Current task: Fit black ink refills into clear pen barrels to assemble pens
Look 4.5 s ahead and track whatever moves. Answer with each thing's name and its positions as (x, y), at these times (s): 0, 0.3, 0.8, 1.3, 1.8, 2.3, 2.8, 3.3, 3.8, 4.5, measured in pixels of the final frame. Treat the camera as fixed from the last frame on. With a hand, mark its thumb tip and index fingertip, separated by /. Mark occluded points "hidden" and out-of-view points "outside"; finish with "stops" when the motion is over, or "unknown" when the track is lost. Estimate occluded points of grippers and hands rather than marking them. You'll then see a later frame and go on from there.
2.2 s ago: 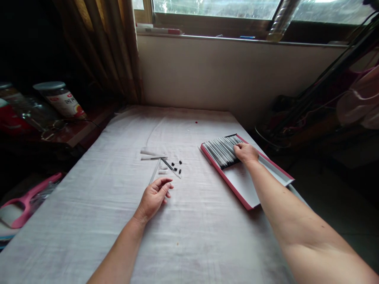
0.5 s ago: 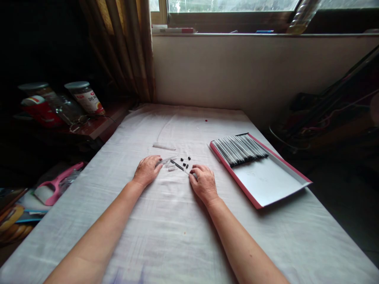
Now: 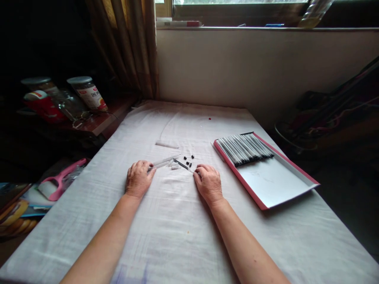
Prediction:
clear pen barrel: (162, 161) (162, 162) (161, 170) (179, 174) (184, 172) (182, 177) (186, 179) (182, 172) (183, 172) (188, 177)
black ink refill: (185, 166) (185, 168) (195, 167) (214, 168) (209, 169) (201, 172) (191, 176) hidden hidden hidden
small black pen end plug: (190, 165) (190, 165) (190, 165) (190, 165) (190, 165) (190, 165) (190, 165) (190, 165) (195, 164) (197, 176)
left hand: (154, 169)/(152, 167) (153, 167)/(151, 166) (159, 170)/(162, 164) (179, 177)/(179, 173) (180, 177)/(182, 171) (182, 179)/(185, 173) (186, 182)/(186, 178) (179, 176)/(180, 172) (179, 176)/(180, 172) (184, 181)/(185, 176)
right hand: (195, 173)/(194, 173) (195, 173)/(194, 173) (207, 172)/(205, 171) (234, 167)/(232, 170) (228, 168)/(226, 172) (218, 169)/(216, 172) (198, 181)/(193, 173) (199, 166)/(194, 163) (194, 165)/(192, 163) (197, 178)/(195, 175)

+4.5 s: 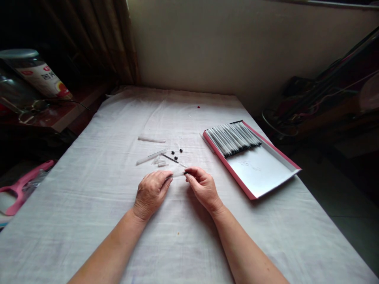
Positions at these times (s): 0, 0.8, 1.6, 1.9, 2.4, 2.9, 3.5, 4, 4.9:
small black pen end plug: (185, 173) (187, 179) (185, 177) (185, 177) (193, 172) (193, 173) (193, 173) (194, 173) hidden
left hand: (171, 180)/(173, 174) (173, 182)/(177, 177) (171, 182)/(176, 176) (171, 181)/(176, 177) (168, 179)/(170, 174) (168, 179)/(170, 175) (169, 180)/(170, 175) (169, 180)/(169, 176) (159, 166)/(161, 162)
right hand: (186, 175)/(184, 172) (187, 175)/(187, 186) (187, 177)/(184, 179) (187, 179)/(184, 177) (193, 173)/(191, 172) (195, 173)/(193, 173) (194, 173)/(192, 173) (195, 171)/(195, 177) (195, 171)/(193, 173)

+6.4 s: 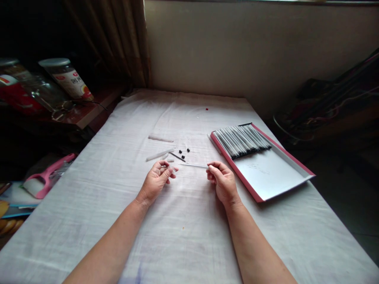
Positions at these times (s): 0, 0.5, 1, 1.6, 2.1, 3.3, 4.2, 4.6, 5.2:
clear pen barrel: (194, 166) (193, 168) (188, 176) (188, 176) (231, 142) (219, 139) hidden hidden hidden
clear pen barrel: (158, 156) (158, 156) (158, 156) (158, 156) (158, 156) (158, 156) (157, 156) (146, 160) (166, 167)
black ink refill: (180, 159) (180, 159) (180, 159) (180, 159) (180, 159) (180, 159) (182, 161) (193, 163) (205, 171)
clear pen cap: (168, 166) (172, 168) (176, 174) (176, 174) hidden hidden hidden hidden hidden
left hand: (175, 167)/(169, 166) (176, 169)/(174, 167) (180, 175)/(178, 174) (180, 174)/(176, 174) (175, 167)/(173, 161) (173, 166)/(174, 169) (150, 162)/(149, 160) (148, 158)/(146, 155) (173, 174)/(175, 169)
right hand: (209, 166)/(208, 166) (210, 165)/(210, 167) (199, 180)/(195, 178) (196, 179)/(191, 179) (238, 145)/(234, 144) (221, 138)/(218, 138) (194, 165)/(193, 166) (206, 169)/(206, 168) (227, 162)/(224, 164)

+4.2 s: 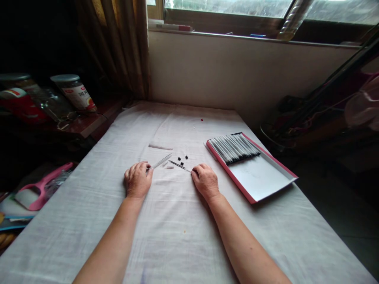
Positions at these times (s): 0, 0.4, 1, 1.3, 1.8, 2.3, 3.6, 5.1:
clear pen barrel: (159, 163) (149, 166) (168, 172) (174, 179) (176, 182) (181, 185) (186, 175) (188, 181)
black ink refill: (182, 167) (192, 169) (204, 175) (202, 177) (196, 178) (186, 185) hidden hidden
small black pen end plug: (182, 163) (182, 163) (182, 163) (182, 163) (182, 163) (182, 163) (200, 173) (201, 180)
left hand: (151, 169)/(150, 168) (150, 164)/(148, 162) (174, 179)/(176, 175) (178, 183)/(181, 172) (181, 184)/(180, 177) (185, 186)/(184, 183) (174, 179)/(178, 176) (178, 185)/(180, 182)
right hand: (193, 171)/(192, 173) (205, 174)/(204, 174) (222, 167)/(220, 169) (220, 167)/(218, 169) (209, 171)/(207, 172) (189, 184)/(185, 179) (201, 176)/(198, 173) (200, 176)/(198, 184)

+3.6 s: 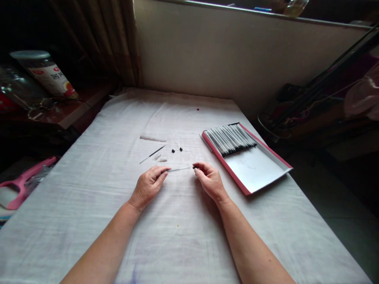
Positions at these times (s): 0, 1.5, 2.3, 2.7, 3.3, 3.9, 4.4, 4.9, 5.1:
clear pen barrel: (179, 169) (182, 175) (181, 174) (181, 175) (181, 174) (181, 174) (181, 177) (181, 171) (184, 168)
left hand: (166, 173)/(171, 170) (171, 180)/(173, 176) (171, 179)/(173, 175) (170, 179)/(173, 176) (171, 179)/(173, 176) (170, 180)/(173, 176) (172, 179)/(176, 175) (163, 160)/(164, 157) (167, 160)/(166, 161)
right hand: (195, 169)/(192, 166) (194, 169)/(192, 177) (193, 173)/(191, 170) (193, 171)/(192, 177) (192, 174)/(191, 170) (193, 173)/(191, 173) (188, 176)/(185, 168) (193, 173)/(190, 173) (195, 171)/(192, 171)

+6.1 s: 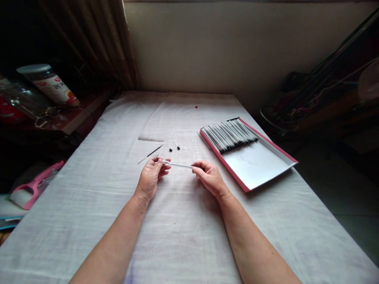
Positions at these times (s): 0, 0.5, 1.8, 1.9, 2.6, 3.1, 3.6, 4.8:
clear pen barrel: (180, 166) (179, 169) (218, 138) (218, 139) hidden hidden hidden hidden
clear pen barrel: (151, 139) (151, 139) (151, 139) (151, 139) (151, 139) (151, 134) (133, 155) (169, 165)
black ink refill: (152, 154) (152, 154) (152, 154) (152, 154) (150, 153) (152, 153) (156, 152) (195, 145)
left hand: (165, 158)/(162, 160) (169, 161)/(170, 161) (167, 161)/(169, 161) (167, 161)/(170, 161) (136, 153)/(143, 158) (133, 151)/(139, 152) (129, 150)/(136, 152) (171, 169)/(174, 164)
right hand: (193, 168)/(191, 168) (187, 173)/(182, 172) (223, 135)/(221, 136) (222, 136)/(220, 137) (168, 142)/(167, 140) (163, 139)/(162, 139) (159, 152)/(157, 152) (186, 148)/(187, 146)

